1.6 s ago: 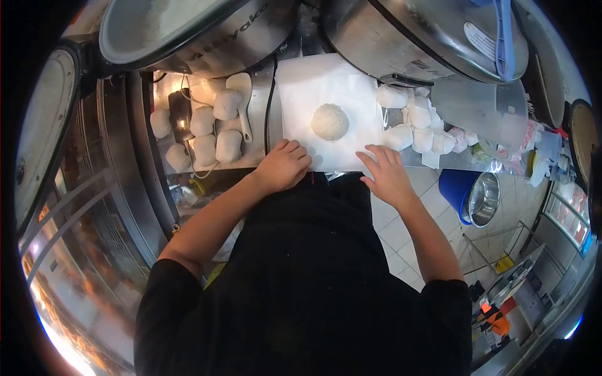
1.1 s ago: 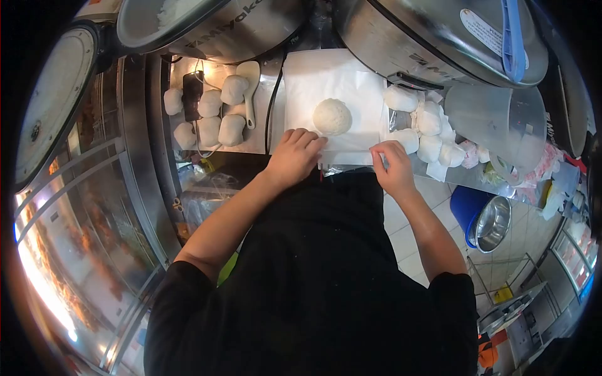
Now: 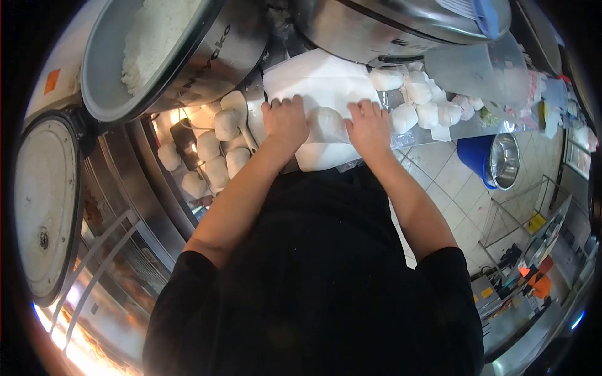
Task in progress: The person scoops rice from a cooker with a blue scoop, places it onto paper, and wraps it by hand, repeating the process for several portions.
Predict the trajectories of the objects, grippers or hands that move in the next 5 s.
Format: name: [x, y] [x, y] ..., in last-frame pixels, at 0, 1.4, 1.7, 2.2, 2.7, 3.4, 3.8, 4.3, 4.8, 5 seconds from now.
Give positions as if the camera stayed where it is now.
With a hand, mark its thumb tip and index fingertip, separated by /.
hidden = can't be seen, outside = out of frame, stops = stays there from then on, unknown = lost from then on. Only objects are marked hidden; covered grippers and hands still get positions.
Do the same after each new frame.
blue plastic rice scoop: [484, 13] [484, 13] [484, 13] [484, 13] [484, 13] hidden outside [146, 65] [162, 47] [220, 21]
rice ball in white wrapping paper: [326, 125] [327, 120] [328, 125] [345, 122] [336, 103] [288, 115] [261, 123] stops
left hand: [302, 117]/[295, 108] [307, 109]/[304, 104] [307, 127]/[307, 121] [355, 135]/[334, 118] [324, 110]/[342, 104] [276, 127]/[243, 116] [160, 141]/[124, 132] [156, 147]/[127, 120] [153, 150]/[125, 123] [159, 143]/[154, 133]
right hand: [348, 118]/[352, 108] [344, 118]/[347, 109] [343, 134]/[347, 129] [343, 153]/[345, 138] [356, 155]/[353, 116] unknown

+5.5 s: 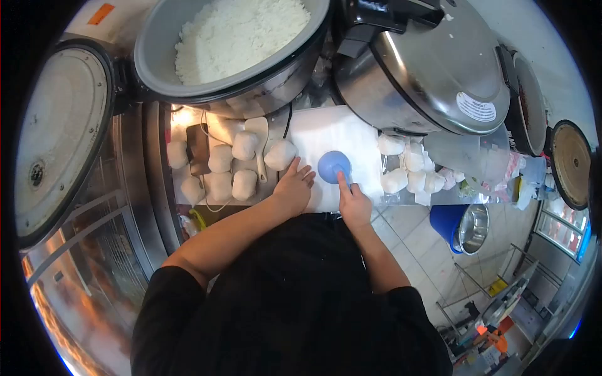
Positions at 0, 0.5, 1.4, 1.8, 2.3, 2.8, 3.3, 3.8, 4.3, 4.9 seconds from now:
blue plastic rice scoop: [336, 169] [472, 48] [489, 120] [489, 120] [489, 120] [489, 120] [489, 120] [489, 120] [489, 120] [484, 60]
rice ball in white wrapping paper: hidden [335, 165] [331, 176] [331, 172] [332, 171] [331, 176] [328, 169] [331, 176] [341, 168] [313, 173]
left hand: [304, 195]/[309, 178] [320, 204]/[320, 196] [314, 174]/[308, 173] [313, 162]/[310, 153] [319, 146]/[325, 140] [312, 188]/[318, 180] [318, 165]/[315, 155] [323, 181]/[323, 174] [352, 171]/[335, 165] [301, 187]/[279, 177]
right hand: [347, 188]/[346, 169] [495, 79]/[512, 59] [356, 187]/[360, 188] [353, 166]/[357, 158] [359, 153]/[355, 148] [352, 195]/[353, 189] [352, 166]/[354, 158] [343, 198]/[351, 179] [350, 200]/[352, 177] [492, 89]/[520, 69]

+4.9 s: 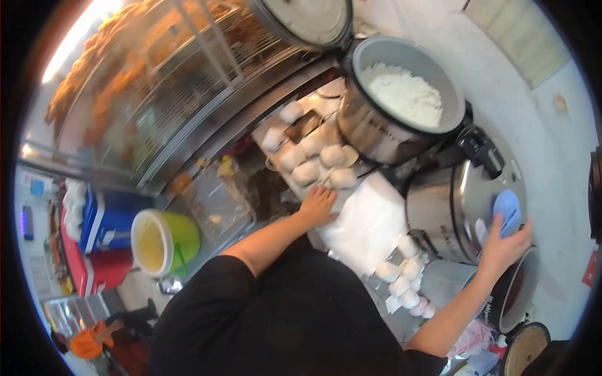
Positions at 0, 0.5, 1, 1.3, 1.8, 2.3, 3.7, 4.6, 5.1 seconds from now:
blue plastic rice scoop: [507, 214] [454, 94] [377, 92] [391, 119] [454, 209] [400, 257] [504, 206] stops
rice ball in white wrapping paper: [348, 215] [334, 198] stops
rice ball in white wrapping paper: hidden hidden hidden hidden hidden hidden [368, 219] [367, 233] [365, 234]
left hand: [337, 212]/[333, 192] [355, 127]/[350, 99] [355, 128]/[355, 98] [353, 129]/[355, 101] [334, 43]/[369, 93] [357, 208]/[364, 207] [346, 218]/[349, 215] [361, 212]/[366, 203] [355, 216]/[358, 215]
right hand: [501, 222]/[524, 216] [460, 93]/[469, 90] [391, 88]/[390, 80] [413, 103]/[403, 96] [443, 195]/[435, 195] [391, 256]/[407, 252] [364, 250]/[373, 241] [380, 227]/[387, 215] [382, 242]/[381, 240]

